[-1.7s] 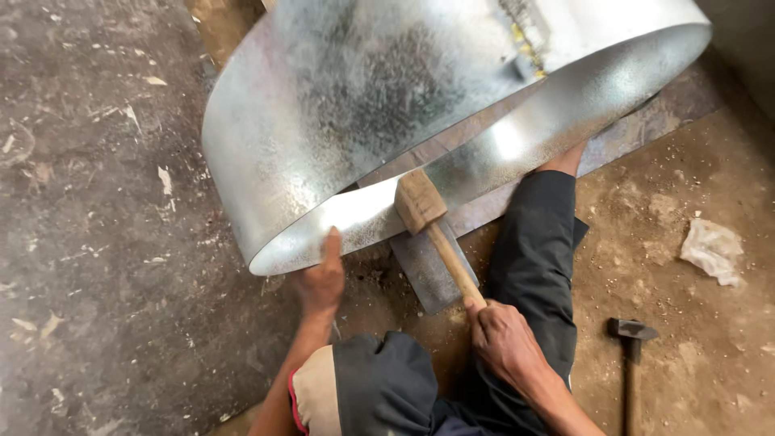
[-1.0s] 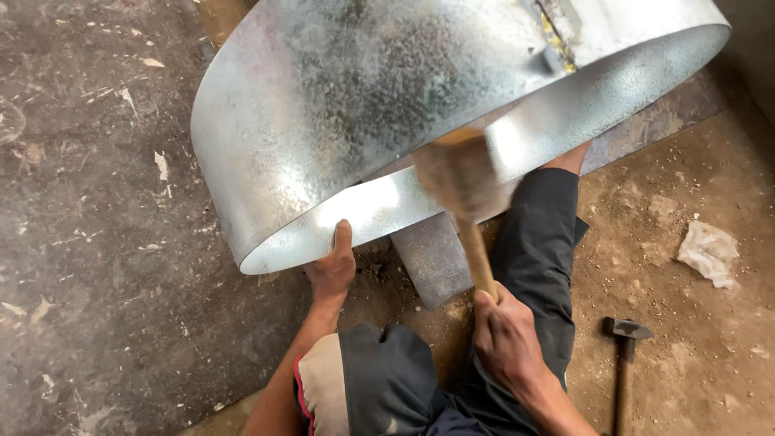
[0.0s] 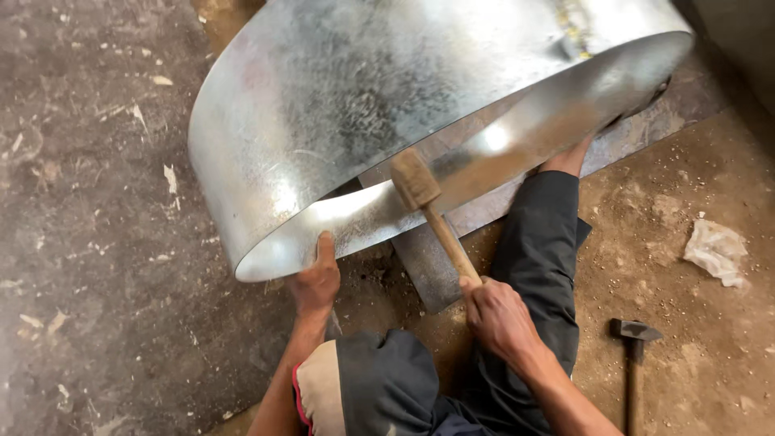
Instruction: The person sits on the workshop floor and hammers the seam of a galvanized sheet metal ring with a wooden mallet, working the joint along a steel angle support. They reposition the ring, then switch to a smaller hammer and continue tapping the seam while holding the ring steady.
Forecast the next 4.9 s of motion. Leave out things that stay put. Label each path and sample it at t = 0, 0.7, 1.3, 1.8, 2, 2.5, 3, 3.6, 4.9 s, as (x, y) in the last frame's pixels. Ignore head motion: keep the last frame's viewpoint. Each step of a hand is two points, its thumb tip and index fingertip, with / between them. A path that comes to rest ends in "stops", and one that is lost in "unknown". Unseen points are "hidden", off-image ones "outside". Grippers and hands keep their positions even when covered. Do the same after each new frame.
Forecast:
galvanized sheet metal ring: (400, 103) (401, 95) (397, 98) (388, 102) (386, 103) (377, 36) (381, 22) (380, 29) (384, 41)
wooden mallet: (432, 212) (436, 220) (453, 222) (428, 206) (417, 203) (423, 187) (410, 159) (434, 197) (405, 163)
left hand: (325, 238)/(315, 231) (365, 230)/(380, 188) (345, 228)/(373, 202) (338, 223)/(362, 205) (331, 231)/(355, 210) (323, 203)/(344, 191) (321, 202)/(336, 186) (335, 211)/(361, 176) (329, 197)/(344, 184)
right hand: (459, 284)/(475, 311) (463, 290)/(478, 317) (476, 294)/(476, 310) (457, 282)/(472, 311) (445, 268)/(463, 296) (450, 257)/(458, 276) (439, 234)/(454, 262) (458, 264)/(470, 284) (433, 231)/(445, 259)

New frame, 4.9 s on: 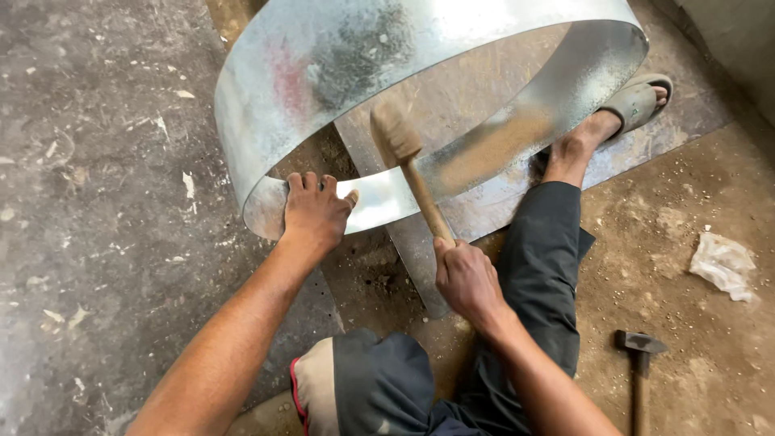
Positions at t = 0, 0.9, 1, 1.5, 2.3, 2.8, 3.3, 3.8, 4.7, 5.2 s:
galvanized sheet metal ring: (394, 58) (385, 52) (388, 55) (390, 61) (394, 59) (387, 55) (386, 54) (379, 69) (386, 71) (375, 65)
wooden mallet: (412, 173) (431, 219) (434, 212) (431, 214) (415, 175) (416, 195) (434, 213) (431, 213) (411, 178) (421, 208)
left hand: (337, 206)/(353, 194) (326, 216)/(342, 191) (334, 226)/(354, 184) (346, 209)/(369, 189) (340, 206)/(355, 193) (333, 213)/(346, 195) (326, 216)/(338, 194) (346, 215)/(366, 189) (334, 217)/(352, 195) (321, 223)/(340, 201)
right hand: (438, 240)/(451, 268) (459, 288)/(474, 313) (459, 283)/(472, 310) (455, 281)/(467, 303) (440, 245)/(448, 265) (448, 266)/(463, 294) (458, 284)/(472, 308) (459, 283)/(473, 306) (438, 247)/(450, 268) (451, 276)/(459, 295)

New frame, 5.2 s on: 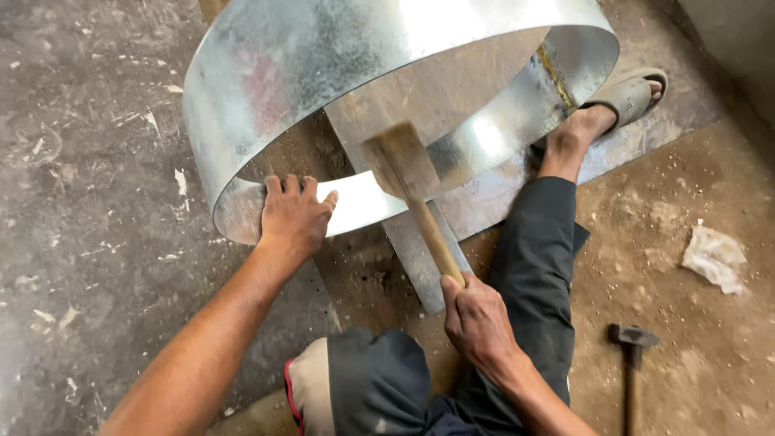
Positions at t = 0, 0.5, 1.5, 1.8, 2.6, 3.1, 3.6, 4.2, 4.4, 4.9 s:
galvanized sheet metal ring: (369, 58) (373, 73) (376, 61) (377, 60) (376, 46) (364, 47) (369, 41) (366, 57) (369, 53) (373, 43)
wooden mallet: (417, 203) (430, 210) (437, 182) (405, 171) (440, 194) (426, 218) (448, 210) (436, 206) (438, 185) (407, 178)
left hand: (316, 218)/(335, 196) (328, 221)/(350, 188) (331, 212)/(351, 192) (329, 213)/(347, 195) (320, 211)/(342, 193) (317, 213)/(342, 193) (313, 213)/(331, 194) (334, 214)/(359, 190) (334, 218)/(358, 191) (325, 215)/(349, 193)
right hand: (447, 271)/(455, 290) (457, 280)/(469, 306) (456, 257)/(461, 274) (438, 244)/(445, 259) (465, 275)/(473, 298) (458, 286)/(475, 307) (470, 284)/(473, 301) (462, 280)/(471, 297) (462, 262)/(474, 290) (440, 248)/(456, 273)

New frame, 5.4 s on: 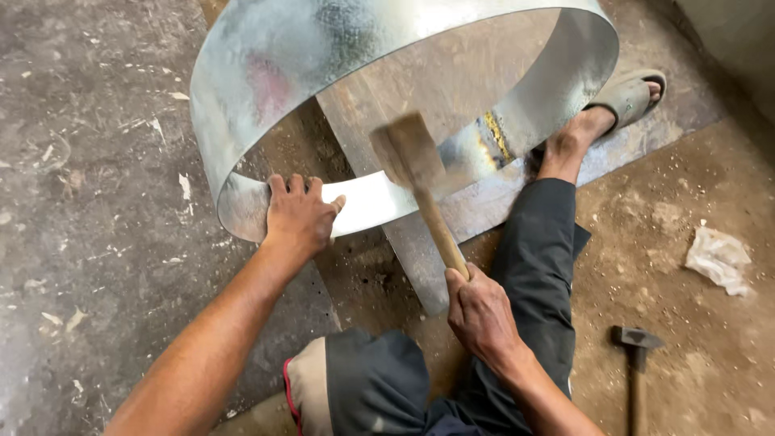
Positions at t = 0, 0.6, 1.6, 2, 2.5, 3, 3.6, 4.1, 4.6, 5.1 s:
galvanized sheet metal ring: (369, 42) (368, 41) (371, 54) (380, 58) (371, 41) (375, 37) (369, 60) (390, 50) (388, 53) (375, 42)
wooden mallet: (423, 194) (429, 220) (424, 202) (437, 168) (422, 198) (443, 219) (440, 221) (441, 197) (418, 194) (429, 191)
left hand: (324, 224)/(345, 199) (312, 222)/(335, 200) (334, 220)/(361, 202) (336, 219)/(355, 205) (333, 216)/(345, 208) (320, 220)/(340, 206) (339, 224)/(367, 200) (340, 219)/(360, 205) (340, 221)/(357, 207) (330, 216)/(348, 207)
right hand: (452, 263)/(460, 278) (459, 292)/(463, 302) (454, 275)/(472, 301) (459, 247)/(471, 277) (450, 267)/(465, 293) (469, 291)/(478, 309) (469, 295)/(480, 316) (471, 277)/(479, 300) (452, 265)/(469, 294) (459, 264)/(469, 283)

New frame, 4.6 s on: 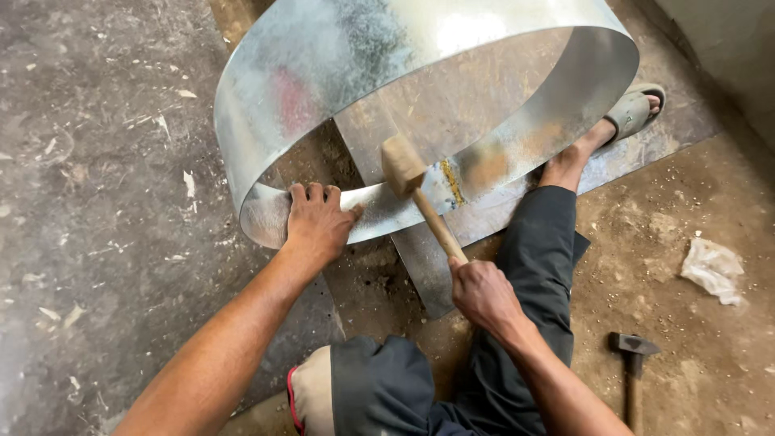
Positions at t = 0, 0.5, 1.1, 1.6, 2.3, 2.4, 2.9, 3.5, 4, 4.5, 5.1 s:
galvanized sheet metal ring: (394, 58) (381, 47) (387, 34) (385, 46) (425, 76) (426, 71) (413, 71) (412, 64) (415, 75) (344, 62) (413, 82)
wooden mallet: (419, 197) (432, 195) (431, 225) (448, 211) (454, 211) (437, 214) (452, 165) (448, 229) (479, 225) (712, 389) (712, 389)
left hand: (340, 222)/(358, 209) (331, 218)/(349, 209) (343, 219)/(366, 189) (337, 227)/(358, 202) (335, 214)/(338, 202) (338, 216)/(336, 207) (324, 223)/(331, 207) (328, 217)/(331, 205) (321, 219)/(332, 203) (309, 230)/(332, 214) (314, 309)/(318, 263)
right hand: (450, 269)/(467, 298) (458, 268)/(468, 287) (462, 292)/(477, 315) (476, 295)/(482, 315) (478, 285)/(481, 301) (464, 288)/(480, 316) (469, 248)/(473, 270) (473, 294)/(471, 308) (507, 306)/(505, 334) (579, 277)/(601, 262) (558, 124)/(589, 100)

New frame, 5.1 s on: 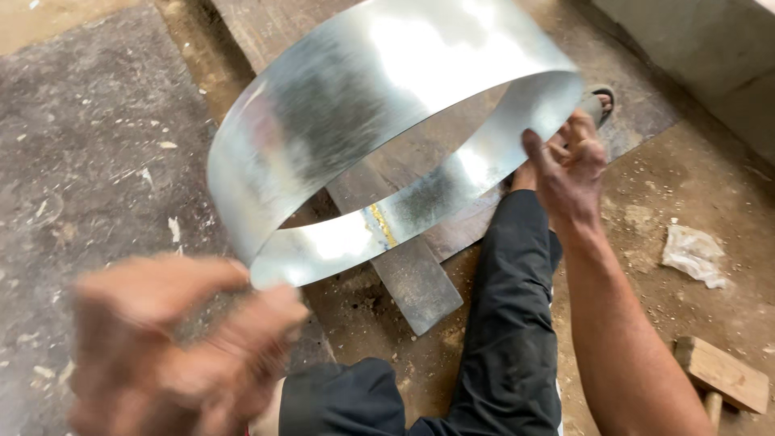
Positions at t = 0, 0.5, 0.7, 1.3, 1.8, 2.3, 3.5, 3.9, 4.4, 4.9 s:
galvanized sheet metal ring: (381, 109) (371, 118) (330, 173) (293, 247) (266, 282) (231, 220) (434, 236) (408, 220) (366, 216) (212, 291)
long steel rail: (361, 194) (361, 194) (350, 182) (353, 219) (340, 227) (294, 144) stops
left hand: (295, 339)/(288, 293) (287, 219)/(206, 137) (238, 237)/(156, 173) (76, 288)/outside outside (140, 357)/(30, 345) (343, 258)/(341, 258) (345, 250)/(344, 253) (355, 244)/(361, 246) (338, 261)/(330, 255)
right hand: (523, 133)/(550, 106) (459, 263)/(476, 238) (416, 310)/(450, 298) (399, 310)/(432, 297) (374, 342)/(394, 338) (320, 305)/(325, 316) (368, 303)/(356, 308) (377, 290)/(366, 293) (375, 286)/(364, 288) (367, 344)/(365, 344)

